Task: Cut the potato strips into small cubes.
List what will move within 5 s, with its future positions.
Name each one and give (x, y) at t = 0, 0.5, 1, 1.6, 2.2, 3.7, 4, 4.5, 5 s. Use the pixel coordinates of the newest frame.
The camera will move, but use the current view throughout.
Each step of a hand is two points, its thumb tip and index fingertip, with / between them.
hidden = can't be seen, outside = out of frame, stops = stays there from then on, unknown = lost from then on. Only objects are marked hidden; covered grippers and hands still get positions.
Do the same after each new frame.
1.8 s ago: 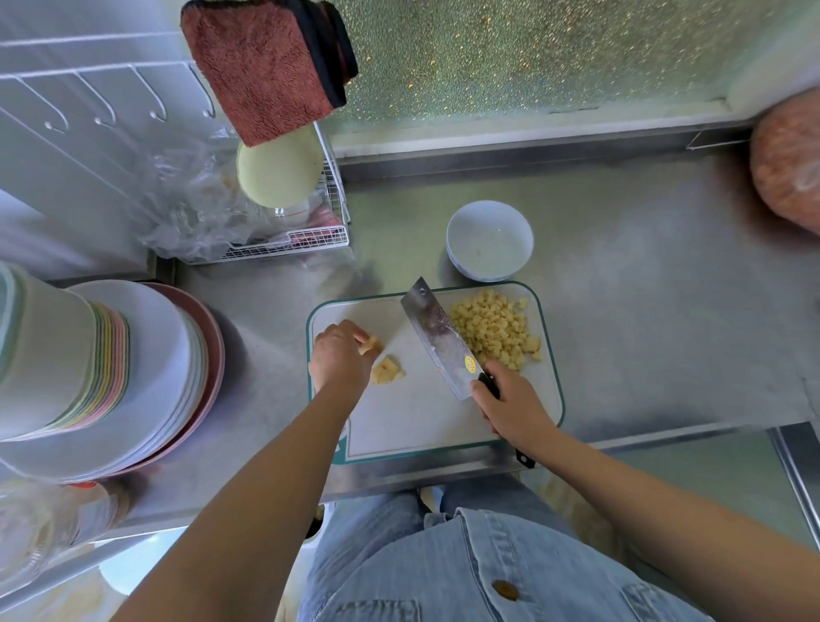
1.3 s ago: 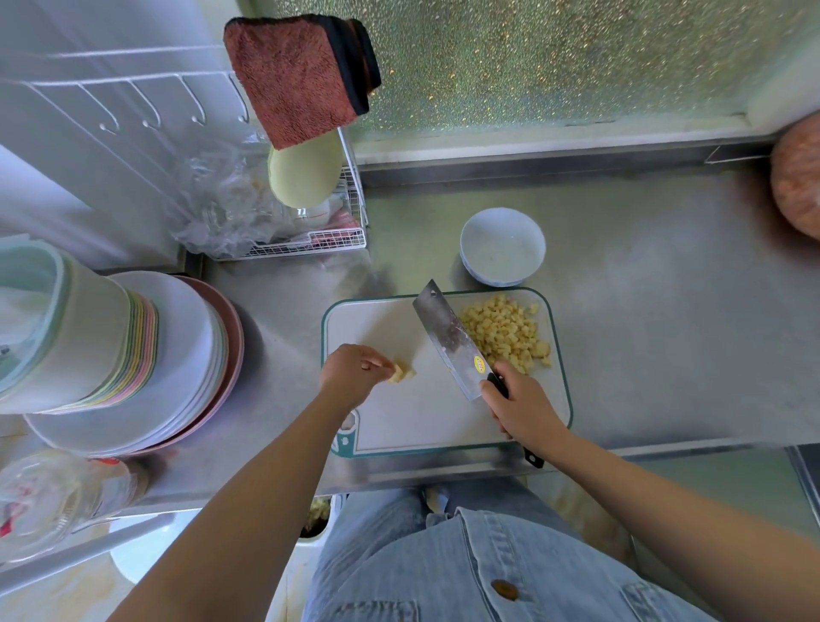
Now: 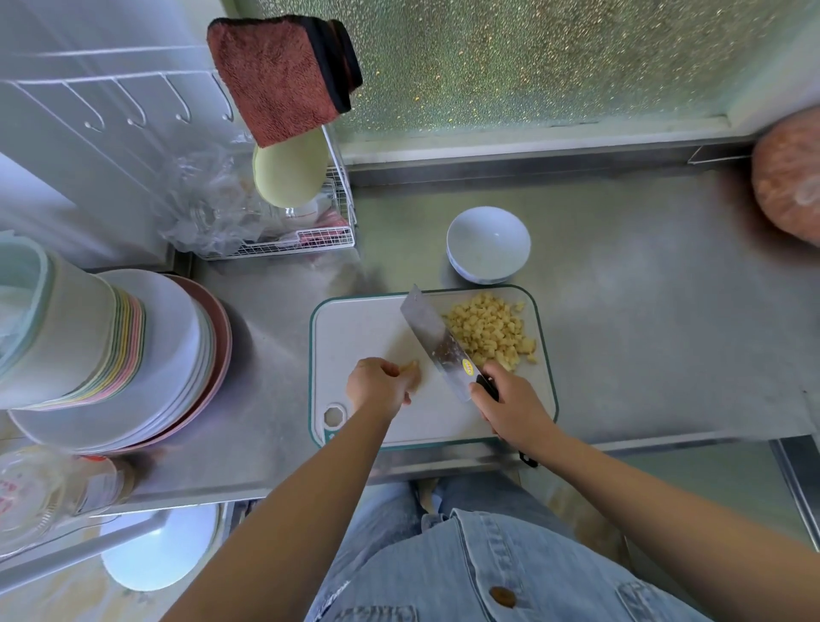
steel cleaver with black handle: (452, 358) (445, 377) (440, 370) (432, 378) (425, 368) (426, 379) (422, 380) (415, 378) (442, 334)
left hand: (414, 364)/(405, 385) (400, 366)/(386, 372) (403, 368)/(395, 376) (397, 373)/(401, 379) (397, 377)/(404, 381) (393, 379)/(397, 376) (394, 379)/(399, 378) (388, 379)/(396, 383) (390, 372)/(383, 368)
right hand: (472, 383)/(487, 395) (466, 396)/(485, 407) (461, 386)/(470, 389) (457, 394)/(460, 395) (452, 386)/(451, 384) (451, 388)/(447, 382) (449, 394)/(449, 393) (441, 391)/(439, 389) (458, 350)/(452, 333)

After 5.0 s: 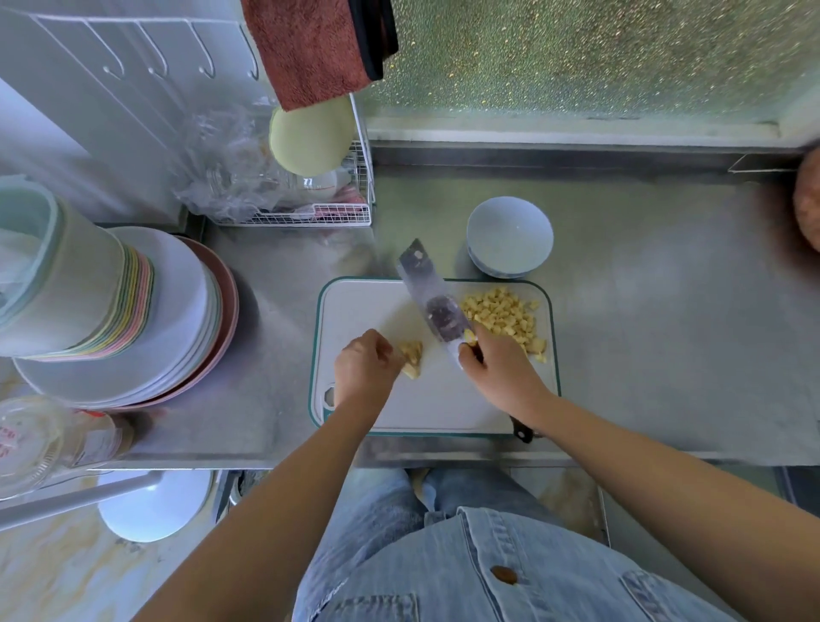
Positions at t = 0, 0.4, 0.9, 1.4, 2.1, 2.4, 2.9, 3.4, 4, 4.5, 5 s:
steel cleaver with black handle: (452, 324) (474, 345) (454, 362) (438, 365) (424, 362) (428, 360) (418, 365) (417, 362) (417, 365) (411, 364) (406, 364)
small bunch of potato strips: (410, 358) (415, 358) (410, 366) (407, 374) (409, 374) (405, 372) (408, 376) (405, 379) (404, 379) (402, 383) (407, 378)
left hand: (394, 358)/(388, 353) (397, 365)/(414, 356) (407, 369)/(406, 342) (415, 371)/(400, 357) (408, 371)/(410, 365) (410, 376)/(401, 359) (401, 369)/(403, 370) (402, 362)/(406, 363) (394, 368)/(394, 369) stops
right hand: (466, 343)/(462, 325) (489, 363)/(502, 374) (467, 379)/(476, 389) (451, 387)/(460, 398) (430, 383)/(435, 381) (434, 380)/(439, 384) (427, 387)/(429, 389) (428, 384)/(432, 375) (428, 386)/(431, 387) (421, 385)/(426, 384) (416, 386)/(421, 371)

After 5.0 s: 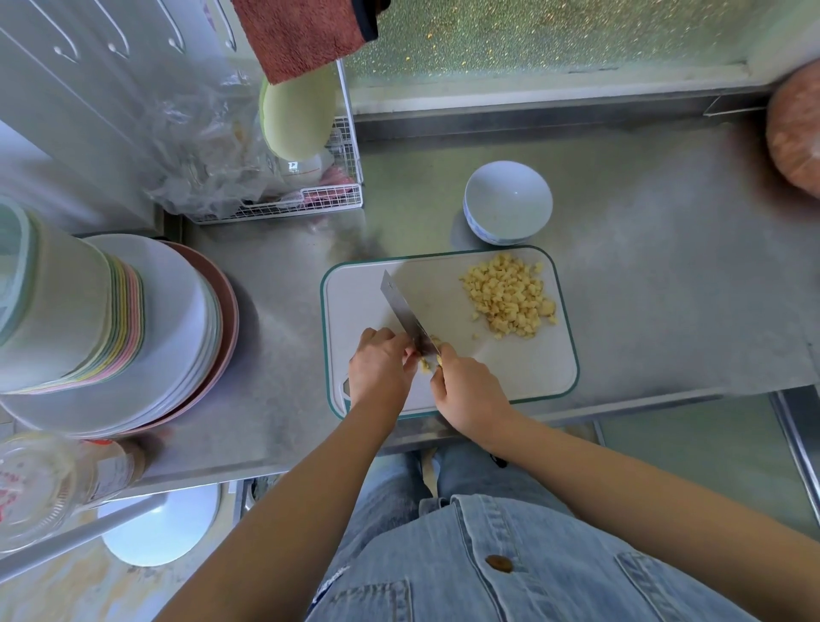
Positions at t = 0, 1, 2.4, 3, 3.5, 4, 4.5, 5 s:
steel cleaver with black handle: (424, 344) (435, 379) (465, 325) (462, 331) (468, 333) (500, 297) (547, 310) (568, 308)
small bunch of potato strips: (428, 358) (444, 347) hidden hidden hidden hidden hidden hidden
left hand: (415, 346)/(410, 346) (395, 377)/(368, 346) (456, 319)/(462, 325) (447, 318)/(462, 327) (450, 318)/(462, 334) (486, 281)/(490, 303) (490, 319)/(459, 295) (486, 320)/(478, 318)
right hand: (438, 364)/(440, 349) (449, 391)/(458, 395) (494, 350)/(483, 354) (492, 321)/(463, 289) (486, 308)/(475, 284) (523, 340)/(504, 327) (567, 341)/(587, 345) (591, 341)/(606, 341)

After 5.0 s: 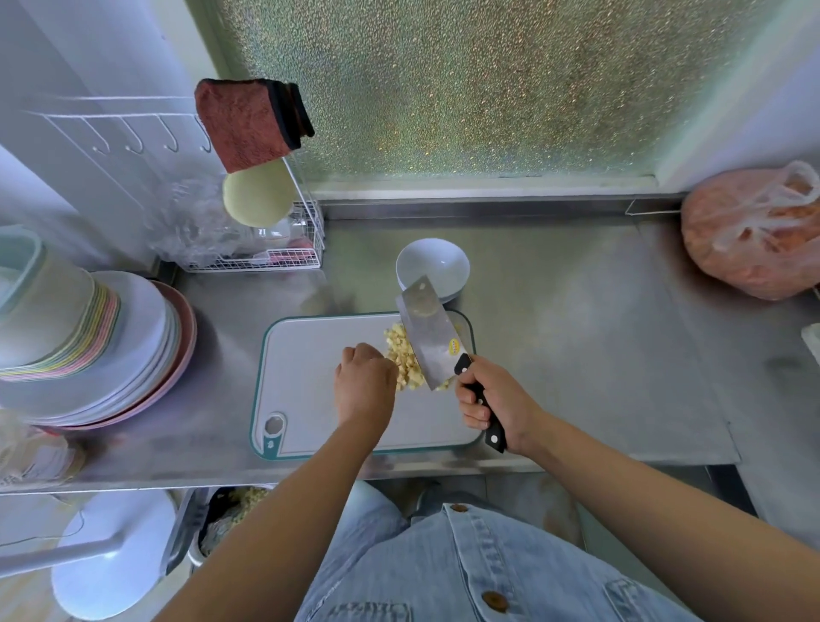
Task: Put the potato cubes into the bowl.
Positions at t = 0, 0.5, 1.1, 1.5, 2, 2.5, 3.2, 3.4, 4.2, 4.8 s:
steel cleaver with black handle: (443, 350) (501, 330) (502, 328) (465, 328) (476, 348) (510, 373) (488, 369) (484, 372) (492, 376) (404, 345)
small white bowl: (433, 269) (433, 269) (429, 270) (357, 294) (328, 331) stops
pile of yellow potato cubes: (410, 357) (410, 357) (410, 357) (410, 357) (410, 357) (410, 357) (410, 357) (426, 347) (435, 346) (347, 325)
left hand: (390, 361)/(390, 362) (391, 330)/(397, 347) (408, 291)/(409, 297) (337, 319)/(339, 323) (317, 372)/(325, 389) (408, 368)/(387, 339) (413, 364)/(387, 336) (411, 365)/(387, 336) (399, 361)/(400, 355) (318, 323)/(322, 306)
right hand: (465, 381)/(471, 380) (508, 347)/(511, 361) (506, 353)/(506, 350) (473, 350)/(473, 356) (486, 357)/(493, 378) (522, 374)/(533, 404) (494, 373)/(511, 397) (490, 379)/(506, 401) (507, 377)/(523, 395) (411, 345)/(427, 358)

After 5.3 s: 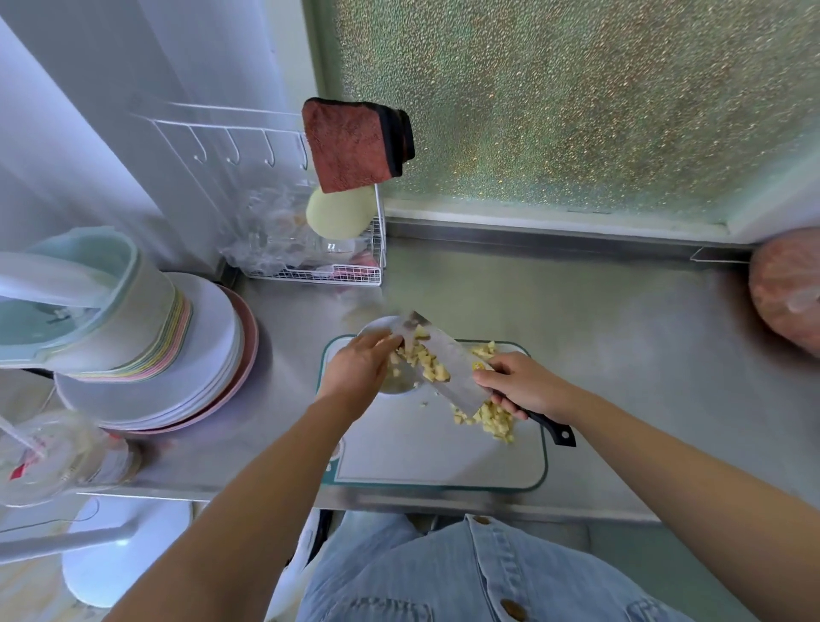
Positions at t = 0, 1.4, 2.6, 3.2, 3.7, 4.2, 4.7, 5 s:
steel cleaver with black handle: (466, 372) (451, 368) (469, 372) (442, 374) (460, 386) (460, 377) (570, 386) (555, 367)
pile of yellow potato cubes: (423, 360) (423, 354) (487, 400) stops
left hand: (383, 357)/(398, 339) (394, 361)/(416, 326) (371, 369)/(366, 368) (332, 346)/(376, 348) (398, 351)/(348, 341) (376, 357)/(369, 354) (485, 395)/(477, 368) (470, 398)/(446, 365)
right hand: (475, 373)/(492, 388) (462, 361)/(480, 375) (482, 375)/(493, 394) (458, 377)/(473, 396) (475, 386)/(491, 400) (478, 380)/(500, 395) (584, 388)/(593, 418) (572, 372)/(587, 393)

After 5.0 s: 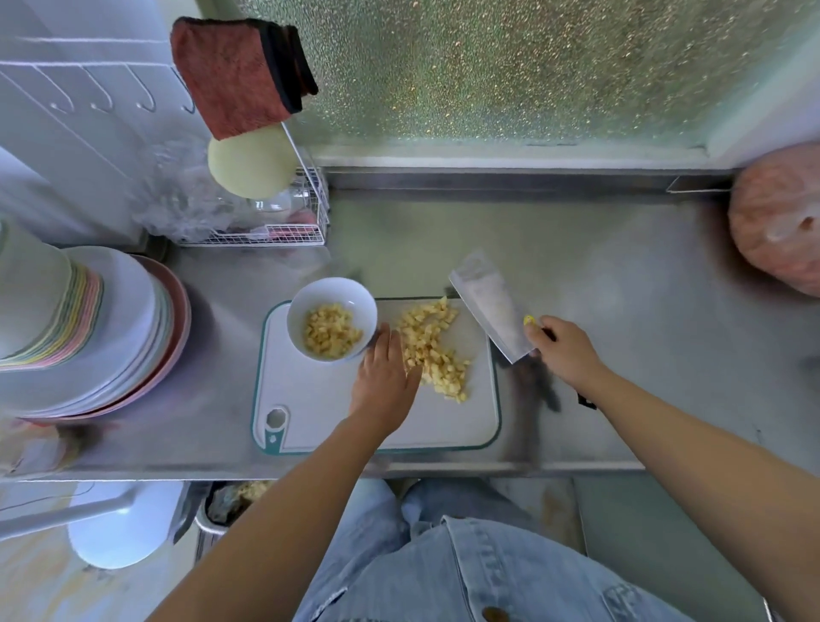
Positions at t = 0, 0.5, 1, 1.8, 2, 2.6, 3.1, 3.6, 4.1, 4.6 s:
steel cleaver with black handle: (509, 321) (486, 320) (481, 344) (481, 347) (441, 330) (400, 323) (395, 326) (396, 322) (369, 302) (450, 317)
pile of yellow potato cubes: (433, 348) (433, 348) (430, 352) (430, 332) (388, 319) (355, 316) (362, 335) (421, 378) stops
left hand: (416, 359)/(392, 325) (408, 360)/(383, 328) (409, 360)/(383, 326) (397, 346)/(402, 335) (363, 315)/(366, 287) (338, 318)/(346, 288) (341, 327)/(344, 293) (337, 330)/(341, 296) (357, 360)/(369, 315) (388, 365)/(397, 345)
right hand: (527, 324)/(541, 346) (501, 317)/(516, 338) (495, 345)/(513, 361) (497, 342)/(514, 364) (456, 328)/(475, 347) (416, 322)/(438, 329) (412, 325)/(437, 333) (415, 317)/(438, 333) (386, 302)/(402, 326) (465, 316)/(474, 351)

